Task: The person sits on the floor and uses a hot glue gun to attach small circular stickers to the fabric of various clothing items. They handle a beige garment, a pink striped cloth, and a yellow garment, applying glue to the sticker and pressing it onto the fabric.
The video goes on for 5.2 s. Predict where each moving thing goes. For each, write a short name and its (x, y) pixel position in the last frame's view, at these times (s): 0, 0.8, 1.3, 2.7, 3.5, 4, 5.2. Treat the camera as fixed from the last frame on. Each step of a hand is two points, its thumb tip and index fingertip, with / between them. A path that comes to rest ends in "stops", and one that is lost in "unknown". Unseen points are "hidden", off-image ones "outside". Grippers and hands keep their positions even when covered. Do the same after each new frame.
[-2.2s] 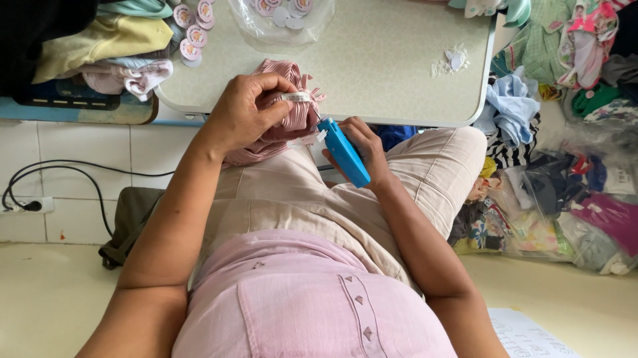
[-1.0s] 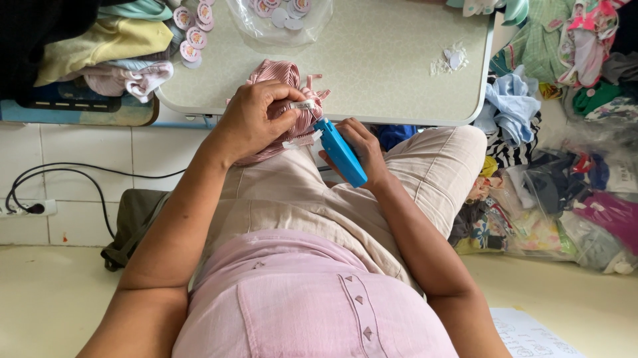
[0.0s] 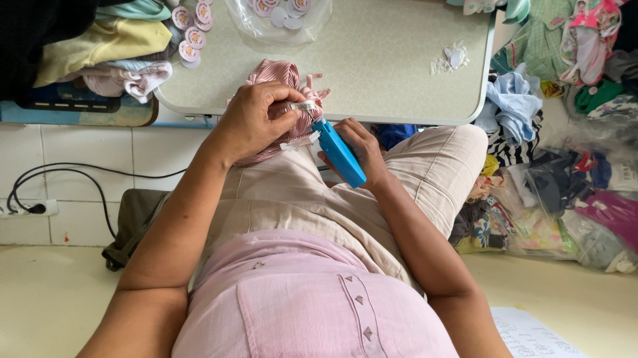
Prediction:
blue tagging gun: (340, 153) (338, 152) (335, 152) (362, 139) (365, 138) (361, 139) (369, 120)
pink striped garment: (279, 114) (279, 114) (278, 109) (256, 108) (254, 114) stops
left hand: (297, 116)/(305, 106) (298, 118)/(305, 106) (292, 109)/(310, 107) (328, 115)/(332, 102) (336, 121)/(337, 108) (324, 109)/(325, 102) (324, 125)/(325, 121)
right hand: (319, 153)/(326, 139) (319, 151)/(327, 139) (317, 156)/(327, 133) (318, 144)/(319, 139) (341, 143)/(337, 154) (333, 149)/(333, 156) (341, 125)/(341, 122)

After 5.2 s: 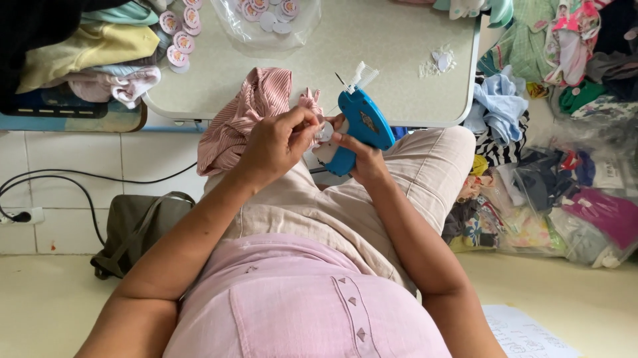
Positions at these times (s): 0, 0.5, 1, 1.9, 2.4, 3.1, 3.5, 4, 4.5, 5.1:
blue tagging gun: (362, 122) (358, 124) (367, 118) (366, 119) (372, 115) (330, 195) (330, 175) (354, 168) (486, 142) outside
pink striped garment: (247, 117) (246, 116) (248, 115) (252, 120) (255, 122) (305, 180) (302, 170) (331, 136) (376, 95) outside
round pink paper tag: (323, 131) (325, 141) (329, 138) (332, 147) (343, 139) (342, 133) (257, 70) (284, 4) outside outside
left hand: (318, 128)/(319, 124) (315, 132)/(317, 130) (306, 126)/(307, 121) (327, 155)/(320, 152) (333, 152)/(336, 150) (344, 151)/(353, 142) (274, 99)/(274, 92) (296, 40)/(299, 31) outside outside
right hand: (334, 128)/(335, 124) (327, 137)/(331, 127) (337, 135)/(341, 122) (334, 136)/(338, 123) (351, 126)/(346, 116) (321, 156)/(311, 151) (324, 196)/(295, 180) (325, 183)/(311, 171) (496, 110)/(464, 148) outside

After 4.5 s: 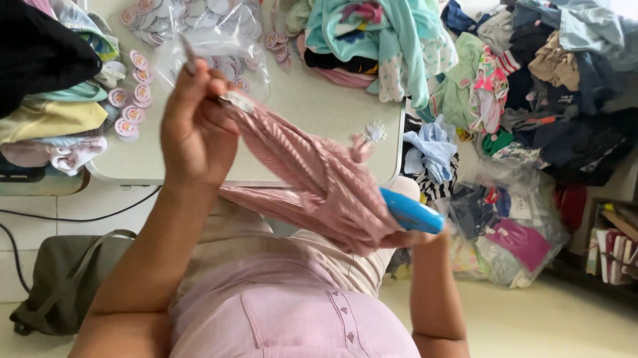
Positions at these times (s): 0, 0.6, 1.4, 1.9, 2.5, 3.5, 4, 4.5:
blue tagging gun: (411, 212) outside outside (495, 3) (444, 106) (418, 133) (415, 137) (403, 176)
pink striped garment: (317, 181) (519, 78) outside (387, 11) stops
round pink paper tag: (187, 53) (365, 47) (279, 19) hidden hidden hidden hidden hidden
left hand: (204, 73)/(205, 71) (372, 53)/(372, 36) (284, 25)/(270, 8) (263, 32)/(262, 18) (266, 25)/(272, 27) (251, 14)/(258, 22) (238, 9)/(250, 18) (271, 60)/(273, 43)
right hand: (417, 187)/(394, 214) (542, 132)/(550, 115) (420, 11)/outside (457, 8)/(469, 1) (412, 101)/(420, 96) (393, 129)/(397, 126) (390, 133)/(394, 129) (379, 173)/(383, 169)

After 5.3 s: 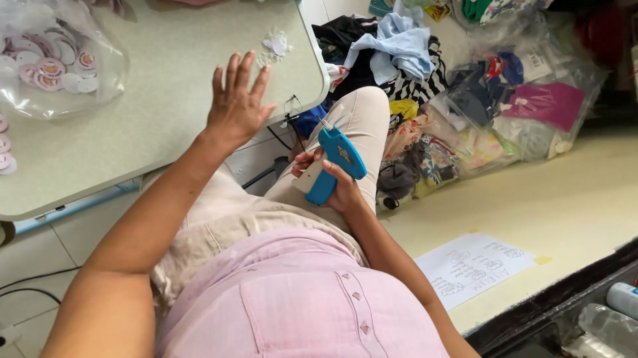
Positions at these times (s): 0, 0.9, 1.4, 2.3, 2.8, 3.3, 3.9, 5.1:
blue tagging gun: (337, 159) (327, 150) (325, 149) (327, 150) (326, 150) (326, 150) (326, 150) (400, 155)
left hand: (275, 106)/(266, 65) (276, 107)/(260, 69) (270, 98)/(266, 75) (267, 93)/(246, 54) (288, 64)/(270, 19) (287, 77)/(273, 32) (270, 82)/(268, 53) (283, 91)/(287, 100)
right hand: (324, 162)/(316, 162) (316, 153)/(307, 154) (315, 152)/(306, 152) (315, 152)/(307, 152) (314, 153)/(306, 152) (314, 152)/(306, 152) (314, 153)/(306, 153) (391, 150)/(377, 149)

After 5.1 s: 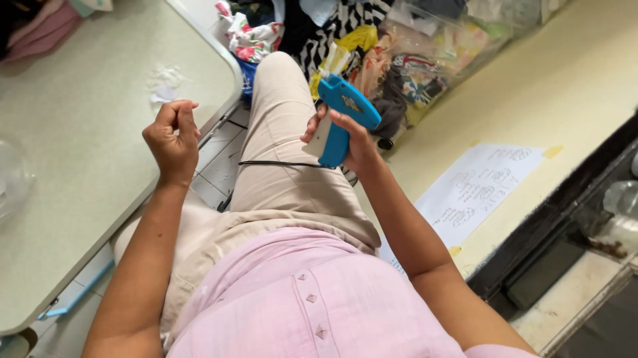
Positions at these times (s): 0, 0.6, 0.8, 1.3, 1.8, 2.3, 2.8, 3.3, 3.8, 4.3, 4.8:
blue tagging gun: (345, 111) (373, 94) (403, 77) (376, 86) (337, 83) (330, 68) (334, 71) (332, 67) (384, 57) (376, 166) (169, 238)
bright yellow garment: (351, 46) (351, 46) (351, 46) (351, 46) (351, 46) (337, 18) (340, 16) (343, 10) outside (277, 173) outside
left hand: (186, 102)/(197, 108) (182, 92)/(188, 94) (221, 100)/(232, 98) (267, 72)/(266, 68) (273, 69)/(272, 64) (270, 64)/(268, 60) (273, 61)/(273, 58) (275, 58)/(274, 57) (272, 71)/(270, 65) (278, 179)/(261, 121) (37, 326)/(59, 304)
right hand: (332, 111)/(319, 115) (362, 89)/(349, 93) (398, 71)/(383, 74) (367, 74)/(359, 77) (323, 84)/(329, 84) (316, 68)/(321, 67) (323, 78)/(326, 72) (319, 70)/(323, 70) (370, 52)/(369, 42) (356, 201)/(347, 169) (173, 264)/(153, 255)

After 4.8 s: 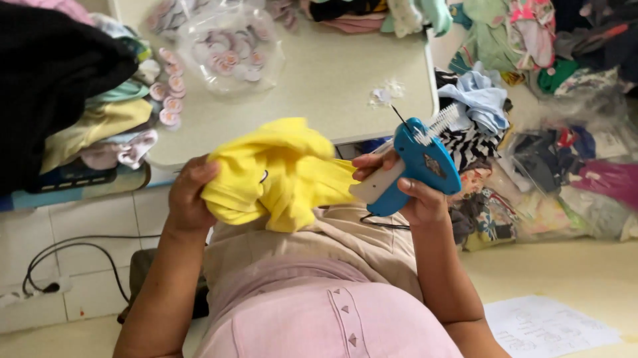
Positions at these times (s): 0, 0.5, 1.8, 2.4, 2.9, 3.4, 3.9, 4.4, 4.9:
blue tagging gun: (421, 164) (305, 144) (349, 127) (354, 116) (357, 114) (362, 112) (360, 111) (297, 138) (301, 135)
bright yellow garment: (274, 174) (232, 158) (244, 151) (245, 147) (251, 145) (253, 144) (252, 149) (241, 154) (243, 155)
left hand: (208, 169)/(229, 166) (207, 140)/(229, 133) (194, 161)/(198, 151) (246, 148)/(245, 142) (234, 142)/(237, 134) (215, 135)/(222, 136) (238, 141)/(237, 138) (243, 142)/(237, 127) (244, 134)/(247, 139)
right hand: (401, 184)/(387, 170) (282, 170)/(282, 154) (311, 143)/(323, 131) (319, 127)/(331, 117) (323, 124)/(335, 115) (331, 123)/(341, 113) (333, 121)/(339, 114) (274, 159)/(265, 144) (281, 151)/(280, 145)

